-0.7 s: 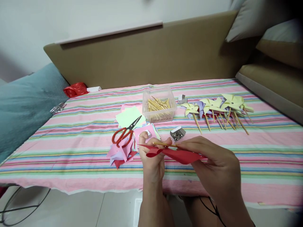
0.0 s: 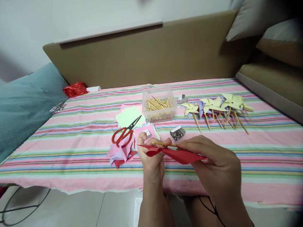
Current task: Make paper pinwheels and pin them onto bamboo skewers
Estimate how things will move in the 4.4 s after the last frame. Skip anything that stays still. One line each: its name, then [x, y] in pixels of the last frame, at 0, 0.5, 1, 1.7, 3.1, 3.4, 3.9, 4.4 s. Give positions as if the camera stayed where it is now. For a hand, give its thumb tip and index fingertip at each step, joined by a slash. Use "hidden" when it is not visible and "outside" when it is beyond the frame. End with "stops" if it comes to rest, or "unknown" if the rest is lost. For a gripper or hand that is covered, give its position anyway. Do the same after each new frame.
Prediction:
red paper pinwheel on a bamboo skewer: [171, 153] [171, 153] [173, 163] [172, 158] [167, 129] [168, 125] [201, 104] hidden
left hand: [164, 148]/[148, 138] [165, 148]/[148, 138] [160, 151]/[147, 137] [162, 146]/[144, 134] [161, 134]/[157, 134] [169, 132]/[165, 135] [174, 128]/[173, 130] [179, 130]/[177, 131]
right hand: [184, 151]/[177, 148] [184, 149]/[176, 149] [184, 152]/[176, 152] [181, 151]/[171, 151] [187, 155]/[187, 161] [186, 154]/[185, 159] [204, 136]/[201, 137] unknown

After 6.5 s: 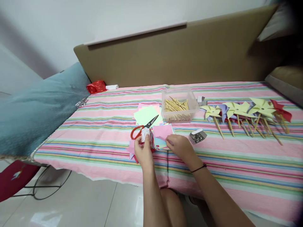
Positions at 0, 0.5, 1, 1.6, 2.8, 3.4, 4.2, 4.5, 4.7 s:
pink pre-cut pinwheel paper: [163, 132] [174, 123] [188, 118] [209, 118] [211, 121] [206, 126] [209, 127] [208, 127] [206, 126]
small white labelled box: [146, 134] [154, 134] [161, 135] stops
right hand: [167, 141]/[167, 144] [180, 128]/[179, 131] [193, 123]/[192, 123] [218, 124]/[214, 127] [216, 131]/[214, 129] [212, 132]/[210, 134] [207, 130]/[209, 130] [208, 129]/[212, 124] [208, 127]/[214, 118]

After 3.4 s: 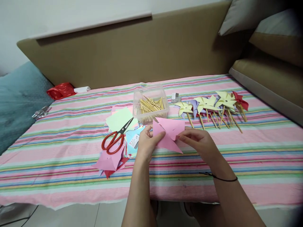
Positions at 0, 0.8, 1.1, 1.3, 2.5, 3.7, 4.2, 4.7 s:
pink pre-cut pinwheel paper: [168, 134] [172, 134] [171, 133] [170, 132] [178, 148] [177, 150] [176, 150] [175, 148]
left hand: [167, 131]/[161, 127] [175, 133]/[165, 127] [174, 132]/[164, 126] [172, 130]/[162, 124] [173, 134]/[175, 138] [178, 141]/[172, 138] [179, 143]/[171, 138] [178, 142]/[169, 135]
right hand: [178, 138]/[177, 139] [175, 134]/[178, 133] [175, 133]/[180, 126] [175, 131]/[183, 119] [177, 142]/[181, 124] [176, 144]/[177, 125] [175, 144]/[177, 125] [174, 142]/[176, 126]

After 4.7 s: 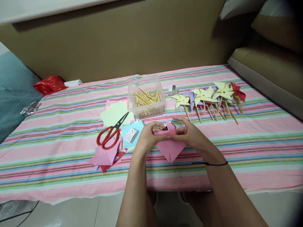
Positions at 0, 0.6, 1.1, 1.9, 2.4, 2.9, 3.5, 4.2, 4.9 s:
pink pre-cut pinwheel paper: [170, 142] [168, 129] [168, 129] [168, 130] [168, 130] [169, 127] [173, 124] [173, 125] [171, 127]
left hand: [174, 136]/[164, 128] [171, 122]/[155, 116] [166, 123]/[152, 117] [169, 124]/[154, 116] [169, 126]/[155, 117] [164, 121]/[150, 115] [167, 122]/[157, 115] [172, 127]/[157, 122] [173, 125]/[160, 121]
right hand: [169, 136]/[172, 119] [172, 125]/[178, 114] [170, 126]/[177, 113] [170, 126]/[178, 114] [170, 126]/[178, 114] [175, 121]/[184, 113] [177, 119]/[188, 113] [174, 121]/[184, 112] [172, 124]/[182, 113]

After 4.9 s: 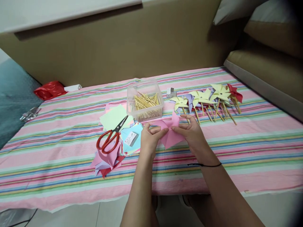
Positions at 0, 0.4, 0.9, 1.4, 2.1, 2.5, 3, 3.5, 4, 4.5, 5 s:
pink pre-cut pinwheel paper: [170, 130] [171, 129] [170, 129] [169, 129] [168, 129] [169, 130] [170, 131] [169, 131] [168, 131] [163, 128] [154, 123]
left hand: [172, 128]/[160, 124] [171, 128]/[159, 122] [171, 126]/[156, 121] [171, 127]/[156, 122] [168, 127]/[153, 122] [169, 128]/[155, 122] [169, 129]/[155, 122] [169, 129]/[154, 122] [167, 129]/[153, 122] [161, 125]/[146, 121] [153, 121]/[144, 121]
right hand: [171, 127]/[181, 116] [172, 126]/[181, 116] [171, 126]/[180, 116] [170, 126]/[179, 116] [170, 125]/[178, 115] [170, 126]/[179, 115] [171, 126]/[179, 115] [170, 127]/[178, 115] [169, 128]/[177, 115] [174, 121]/[179, 112] [163, 133]/[161, 131]

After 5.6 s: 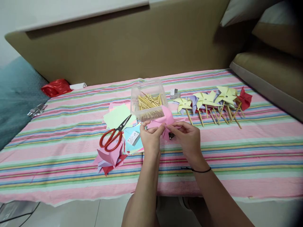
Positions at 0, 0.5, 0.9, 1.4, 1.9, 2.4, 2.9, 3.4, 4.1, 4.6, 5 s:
pink pre-cut pinwheel paper: [166, 124] [168, 123] [167, 123] [169, 123] [173, 129] [171, 132] [154, 128] [138, 125] [142, 126] [147, 125] [160, 124]
left hand: [166, 123]/[150, 122] [169, 123]/[153, 122] [168, 123]/[152, 123] [168, 122]/[151, 123] [172, 129]/[158, 121] [171, 132]/[158, 123] [152, 127]/[137, 124] [136, 126]/[123, 126] [140, 126]/[127, 125] [145, 125]/[130, 123] [158, 124]/[142, 123]
right hand: [167, 126]/[171, 126] [171, 123]/[173, 126] [171, 123]/[175, 124] [171, 124]/[187, 114] [173, 129]/[183, 115] [172, 133]/[181, 116] [172, 125]/[177, 116] [170, 130]/[170, 134] [170, 132]/[168, 135] [184, 145]/[184, 148] [182, 144]/[182, 147]

